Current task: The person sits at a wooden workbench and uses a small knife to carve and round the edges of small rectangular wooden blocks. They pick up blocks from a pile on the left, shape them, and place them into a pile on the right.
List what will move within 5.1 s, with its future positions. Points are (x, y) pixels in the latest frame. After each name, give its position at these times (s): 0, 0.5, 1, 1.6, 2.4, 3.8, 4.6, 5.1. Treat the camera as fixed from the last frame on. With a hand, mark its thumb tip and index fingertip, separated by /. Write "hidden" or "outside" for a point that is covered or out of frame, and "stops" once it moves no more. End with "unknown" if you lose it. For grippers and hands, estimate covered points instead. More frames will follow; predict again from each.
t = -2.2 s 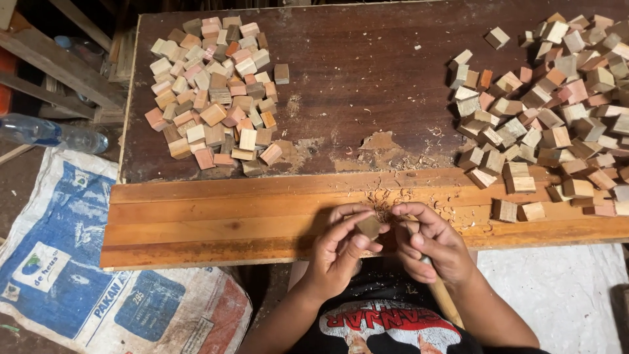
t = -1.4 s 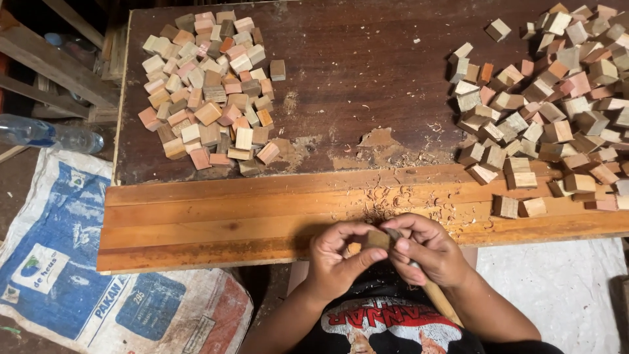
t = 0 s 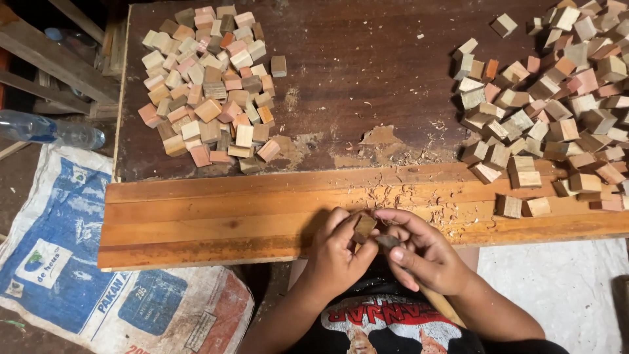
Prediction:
left hand: (371, 236)/(372, 223) (377, 237)/(370, 220) (373, 238)/(370, 223) (381, 239)/(375, 223) (375, 248)/(375, 212) (371, 242)/(361, 216) (374, 251)/(364, 229) (374, 245)/(366, 223)
right hand: (392, 254)/(376, 215) (385, 256)/(371, 222) (392, 248)/(373, 224) (403, 239)/(387, 215) (413, 245)/(398, 209) (394, 252)/(378, 233) (391, 260)/(376, 222) (399, 254)/(380, 216)

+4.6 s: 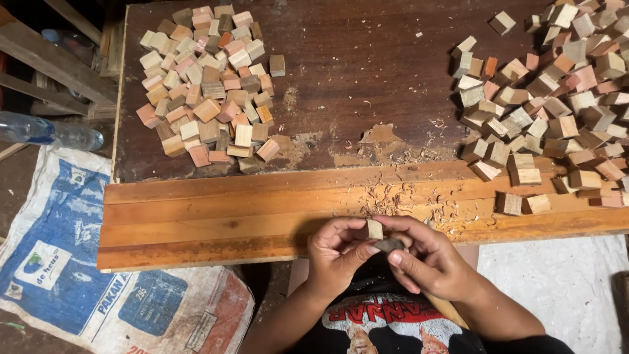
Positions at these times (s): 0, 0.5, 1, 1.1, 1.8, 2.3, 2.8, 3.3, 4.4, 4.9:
carving knife with long wooden handle: (429, 293) (435, 289) (431, 279) (430, 278) (429, 288) (428, 287) (434, 284) (429, 278) (487, 209) (535, 267)
dark olive-brown wooden block: (374, 230) (374, 225) (376, 232) (375, 227) (373, 228) (374, 227) (373, 229) (373, 228) hidden (307, 139)
pale cream wooden block: (472, 95) (472, 95) (472, 95) (472, 95) (472, 95) (472, 95) (472, 95) (472, 95) hidden (486, 102)
left hand: (375, 248)/(365, 226) (375, 242)/(367, 220) (375, 245)/(369, 223) (373, 241)/(371, 216) (375, 244)/(369, 220) (376, 243)/(370, 220) (374, 243)/(370, 221) (369, 240)/(374, 214) (388, 123)/(385, 101) (479, 107)/(480, 104)
right hand: (393, 257)/(377, 219) (401, 251)/(381, 213) (397, 237)/(380, 221) (399, 238)/(382, 220) (395, 252)/(377, 225) (395, 251)/(377, 224) (405, 247)/(386, 211) (397, 240)/(378, 222) (446, 108)/(435, 81) (531, 196)/(523, 168)

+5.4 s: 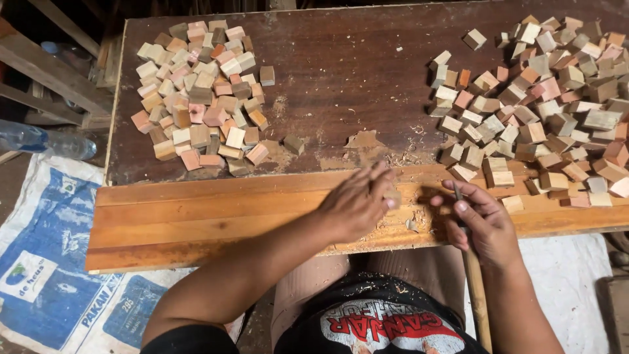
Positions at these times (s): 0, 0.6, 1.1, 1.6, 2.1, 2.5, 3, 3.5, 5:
carving knife with long wooden handle: (473, 267) (439, 286) (427, 284) (408, 279) (411, 274) (410, 281) (410, 283) (405, 283) (403, 283)
pale cream wooden block: (391, 197) (383, 275) (349, 215) (355, 211) (351, 221) (341, 223) (347, 231) (345, 229) (341, 223)
left hand: (397, 200)/(398, 172) (393, 284)/(387, 269) (359, 221)/(349, 200) (358, 227)/(352, 205) (363, 233)/(356, 215) (350, 234)/(350, 216) (352, 243)/(350, 221) (350, 241)/(351, 219) (352, 239)/(348, 214)
right hand: (456, 208)/(448, 186) (408, 240)/(391, 216) (396, 237)/(376, 211) (372, 237)/(359, 204) (377, 235)/(362, 212) (381, 245)/(362, 216) (378, 245)/(362, 224) (375, 249)/(359, 226) (369, 246)/(354, 218)

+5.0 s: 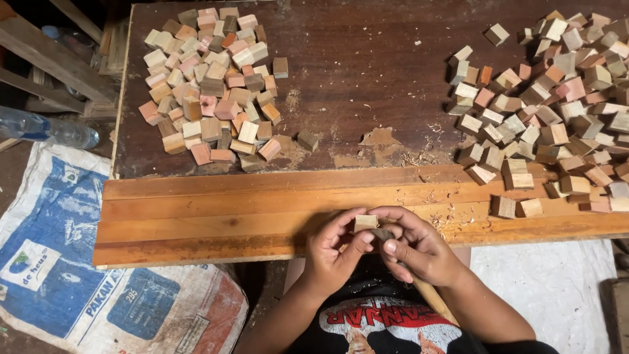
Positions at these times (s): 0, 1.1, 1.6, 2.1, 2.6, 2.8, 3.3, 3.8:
carving knife with long wooden handle: (422, 284) (434, 280) (421, 289) (429, 280) (425, 278) (425, 288) (440, 274) (428, 281)
pale cream wooden block: (366, 223) (354, 222) (367, 229) (373, 238) (378, 245) (374, 237) (369, 264) (358, 227)
left hand: (369, 238)/(364, 211) (356, 232)/(352, 216) (368, 244)/(363, 222) (375, 250)/(371, 231) (376, 259)/(373, 236) (372, 250)/(371, 225) (366, 275)/(373, 253) (367, 234)/(362, 215)
right hand: (386, 246)/(370, 216) (406, 238)/(395, 213) (385, 252)/(369, 226) (401, 243)/(387, 225) (398, 241)/(383, 224) (394, 255)/(381, 236) (415, 229)/(407, 211) (402, 239)/(384, 212)

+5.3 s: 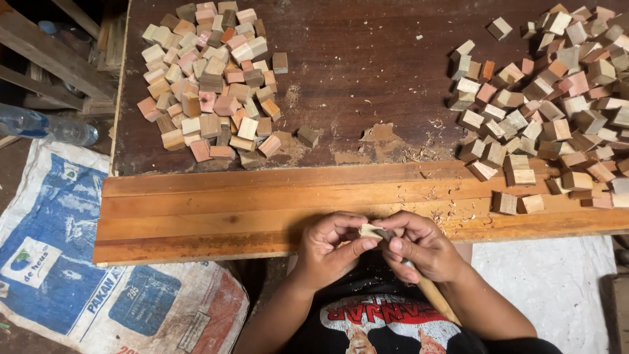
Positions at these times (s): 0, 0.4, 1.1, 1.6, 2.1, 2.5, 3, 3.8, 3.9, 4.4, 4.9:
carving knife with long wooden handle: (424, 282) (425, 281) (423, 279) (427, 275) (424, 284) (425, 279) (423, 277) (423, 280) (424, 279) (432, 233) (408, 203)
dark olive-brown wooden block: (308, 136) (308, 136) (308, 136) (308, 136) (308, 136) (308, 136) (308, 136) (308, 136) (308, 136) (308, 136) (285, 117)
pale cream wooden block: (371, 232) (368, 224) (374, 237) (375, 227) (371, 226) (372, 229) (367, 231) (372, 235) (372, 236) (284, 145) hidden
left hand: (370, 247)/(364, 224) (380, 246)/(364, 211) (379, 256)/(365, 230) (369, 241)/(374, 213) (368, 239)/(371, 215) (370, 239)/(374, 218) (365, 241)/(372, 219) (377, 250)/(367, 221) (375, 252)/(367, 222) (288, 157)/(276, 131) (287, 136)/(291, 143)
right hand: (393, 247)/(378, 229) (395, 243)/(382, 225) (392, 243)/(376, 227) (401, 236)/(385, 215) (390, 246)/(374, 222) (395, 245)/(378, 225) (394, 241)/(378, 222) (391, 241)/(377, 222) (393, 235)/(381, 221) (362, 149)/(354, 133) (340, 106)/(331, 95)

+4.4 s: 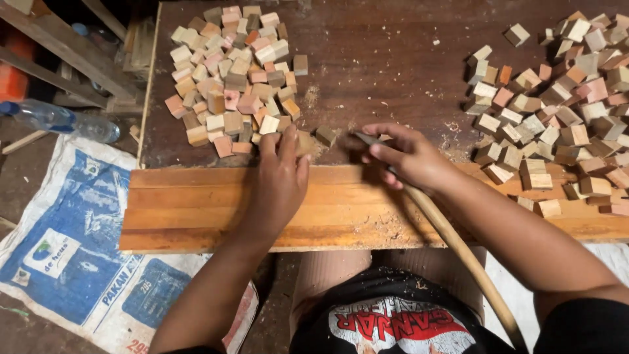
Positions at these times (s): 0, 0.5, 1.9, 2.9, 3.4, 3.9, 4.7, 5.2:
carving knife with long wooden handle: (447, 234) (424, 204) (465, 278) (442, 288) (442, 285) (441, 286) (441, 293) (438, 292)
dark olive-brown wooden block: (325, 136) (305, 117) stops
tan wooden block: (487, 153) (487, 153) (407, 198) (390, 222) (389, 231) (382, 222) (384, 231) (385, 230)
left hand: (307, 156)/(296, 130) (306, 136)/(310, 142) (405, 214)/(393, 200) (386, 236)/(387, 213) (386, 241)/(390, 219) (383, 236)/(384, 212) (387, 248)/(381, 225) (385, 246)/(379, 219)
right hand: (379, 150)/(371, 134) (359, 107)/(350, 97) (426, 229)/(416, 194) (411, 248)/(394, 213) (412, 247)/(398, 225) (410, 246)/(395, 223) (402, 257)/(388, 220) (402, 255)/(387, 221)

